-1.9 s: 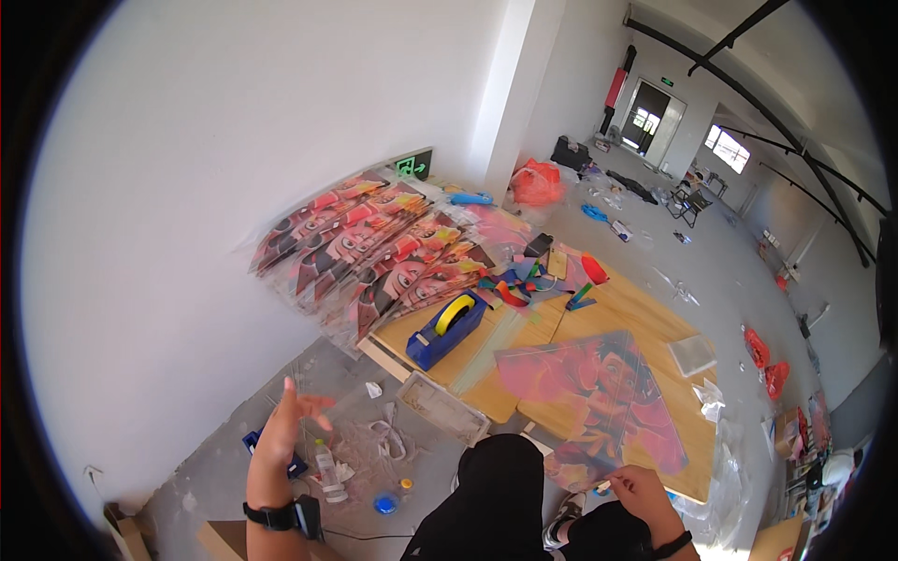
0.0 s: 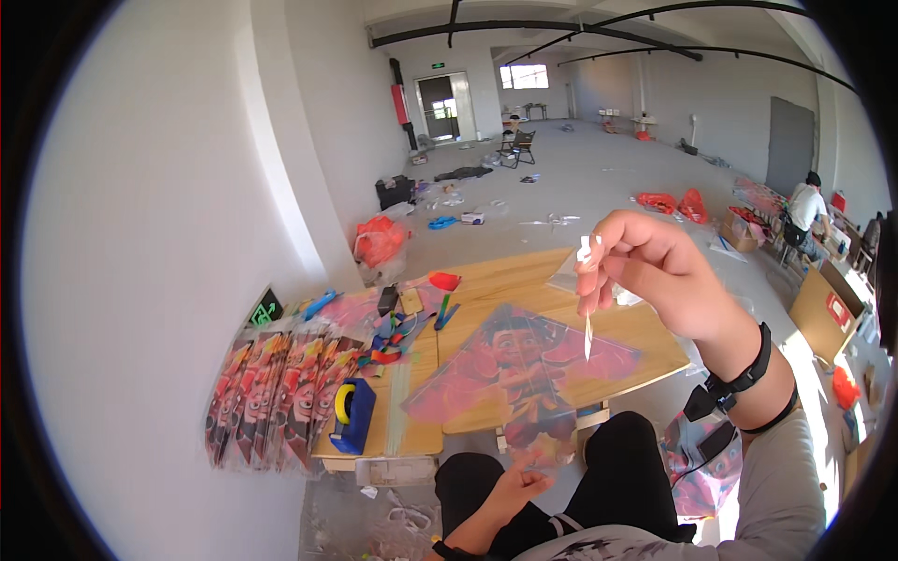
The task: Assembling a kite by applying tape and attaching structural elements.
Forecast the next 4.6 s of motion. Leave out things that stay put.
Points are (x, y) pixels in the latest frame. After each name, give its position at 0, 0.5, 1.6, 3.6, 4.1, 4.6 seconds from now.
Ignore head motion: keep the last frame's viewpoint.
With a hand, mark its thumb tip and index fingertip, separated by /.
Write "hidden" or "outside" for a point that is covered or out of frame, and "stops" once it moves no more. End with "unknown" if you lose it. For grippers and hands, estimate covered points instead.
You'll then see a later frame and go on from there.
long strip of clear tape: (582, 362) (582, 366) (557, 397) (592, 341) (587, 344) (581, 343)
left hand: (542, 479)/(531, 451) (517, 400)/(519, 384) (548, 343)/(542, 329) (522, 317)/(517, 317) (519, 318)/(514, 318) (514, 314)/(508, 315)
right hand: (608, 271)/(585, 265) (675, 322)/(661, 314) (594, 466)/(568, 466) (657, 364)/(660, 359) (650, 365)/(654, 361) (640, 368)/(647, 363)

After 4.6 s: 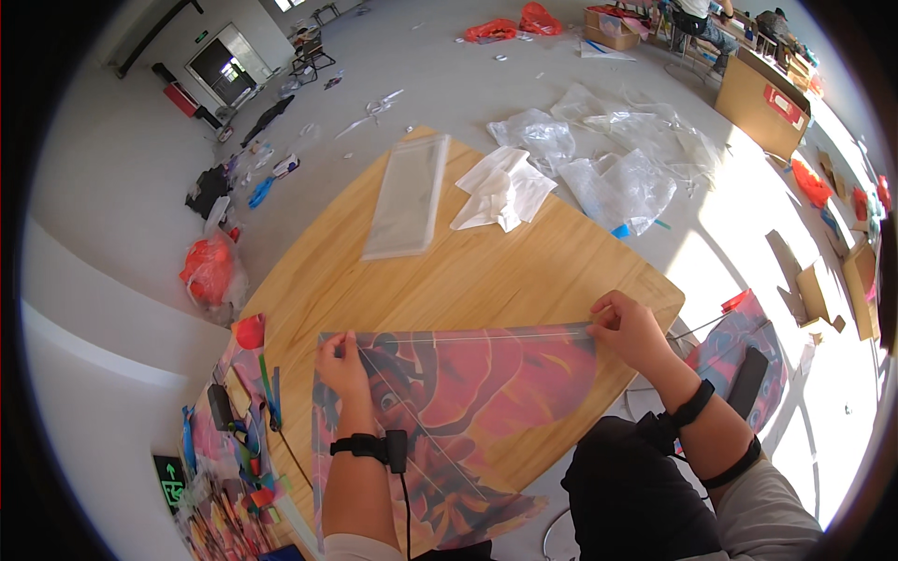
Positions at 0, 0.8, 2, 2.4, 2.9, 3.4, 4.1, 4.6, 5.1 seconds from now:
left hand: (350, 333)/(344, 338) (356, 336)/(350, 340) (360, 339)/(353, 341) (359, 340)/(347, 338) (352, 338)/(342, 335) (428, 361)/(396, 334) (433, 359)/(405, 330) stops
right hand: (595, 332)/(601, 315) (597, 332)/(604, 315) (598, 333)/(606, 318) (596, 333)/(610, 320) (600, 331)/(615, 320) (603, 326)/(619, 316) (457, 348)/(428, 337) (486, 343)/(453, 329) (502, 348)/(473, 339)

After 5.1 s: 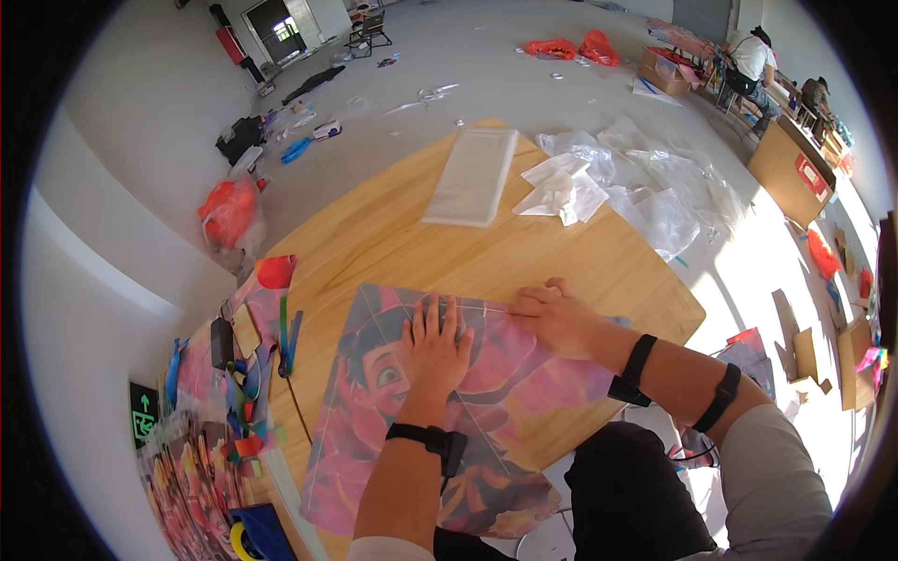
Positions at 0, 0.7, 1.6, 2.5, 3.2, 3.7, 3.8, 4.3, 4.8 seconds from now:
left hand: (468, 333)/(450, 299) (460, 334)/(443, 301) (551, 328)/(555, 297) (590, 337)/(585, 328) (601, 325)/(592, 325) stops
right hand: (537, 332)/(512, 319) (626, 344)/(601, 335) (645, 330)/(641, 322) (618, 346)/(617, 333) (619, 341)/(625, 340) (620, 335)/(625, 335) stops

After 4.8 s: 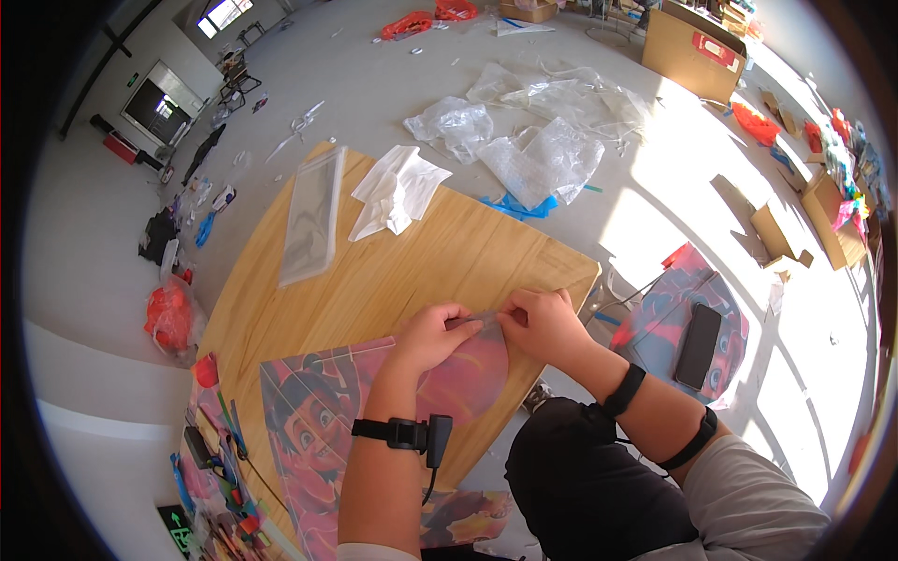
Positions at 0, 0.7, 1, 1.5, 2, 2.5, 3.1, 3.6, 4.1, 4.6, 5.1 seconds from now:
pink cartoon-printed kite sail: (365, 424) (358, 440) stops
left hand: (478, 326)/(473, 326) (488, 320)/(479, 318) (488, 318)/(480, 317) (487, 309)/(483, 310) (487, 320)/(483, 316) (489, 310)/(484, 312) (489, 310)/(485, 313) (491, 318)/(486, 316) (495, 320)/(486, 314) (499, 319)/(489, 317) (500, 320)/(492, 318)
right hand: (503, 321)/(513, 319) (523, 328)/(514, 324) (531, 326)/(524, 317) (532, 320)/(527, 309) (504, 319)/(510, 300) (508, 328)/(517, 322) (509, 316)/(515, 313) (507, 312)/(516, 316) (527, 306)/(529, 307) (533, 330)/(525, 323) (528, 332)/(525, 326)

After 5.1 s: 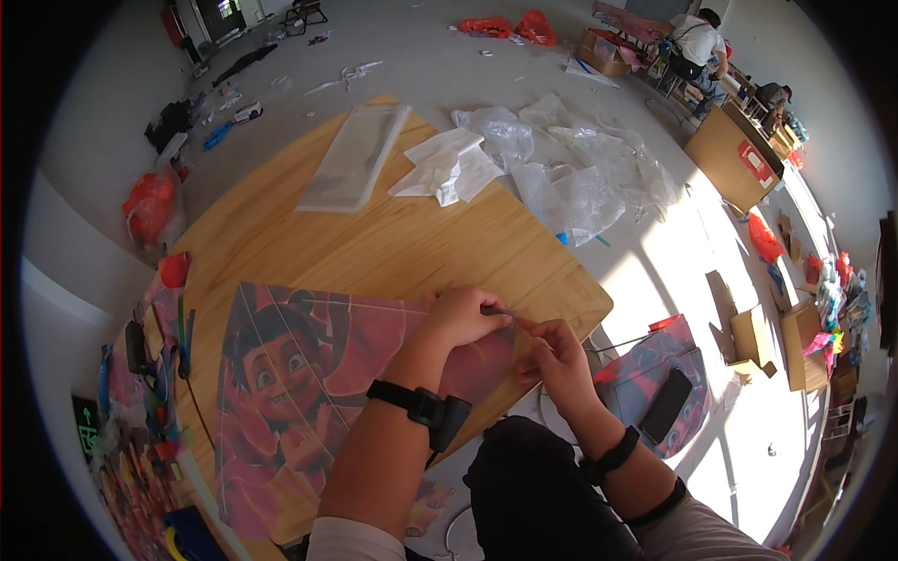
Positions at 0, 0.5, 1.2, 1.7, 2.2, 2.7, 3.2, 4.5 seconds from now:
left hand: (509, 322)/(498, 319) (511, 322)/(498, 316) (512, 324)/(498, 320) (511, 321)/(498, 319) (509, 326)/(498, 317) (500, 318)/(496, 311) (491, 343)/(507, 318) (378, 458)/(348, 432)
right hand: (536, 341)/(533, 335) (538, 337)/(533, 331) (537, 332)/(533, 327) (537, 331)/(535, 325) (536, 333)/(534, 327) (546, 339)/(540, 325) (562, 351)/(553, 337) (518, 449)/(510, 446)

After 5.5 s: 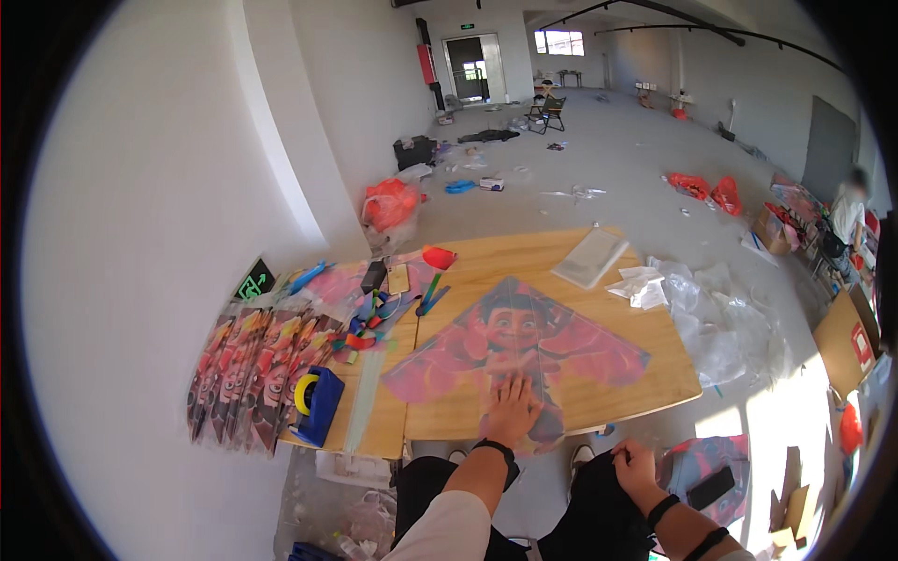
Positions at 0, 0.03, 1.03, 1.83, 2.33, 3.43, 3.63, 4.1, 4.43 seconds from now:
pink cartoon-printed kite sail: (515, 351) (513, 351) (516, 338) (517, 335) (520, 321) (521, 318) (518, 316) stops
left hand: (541, 404)/(529, 378) (541, 403)/(529, 377) (534, 387)/(524, 362) (539, 406)/(532, 379) (541, 381)/(528, 355) (537, 414)/(534, 386) (539, 412)/(537, 384) (455, 379)/(443, 366) (375, 399)/(367, 388)

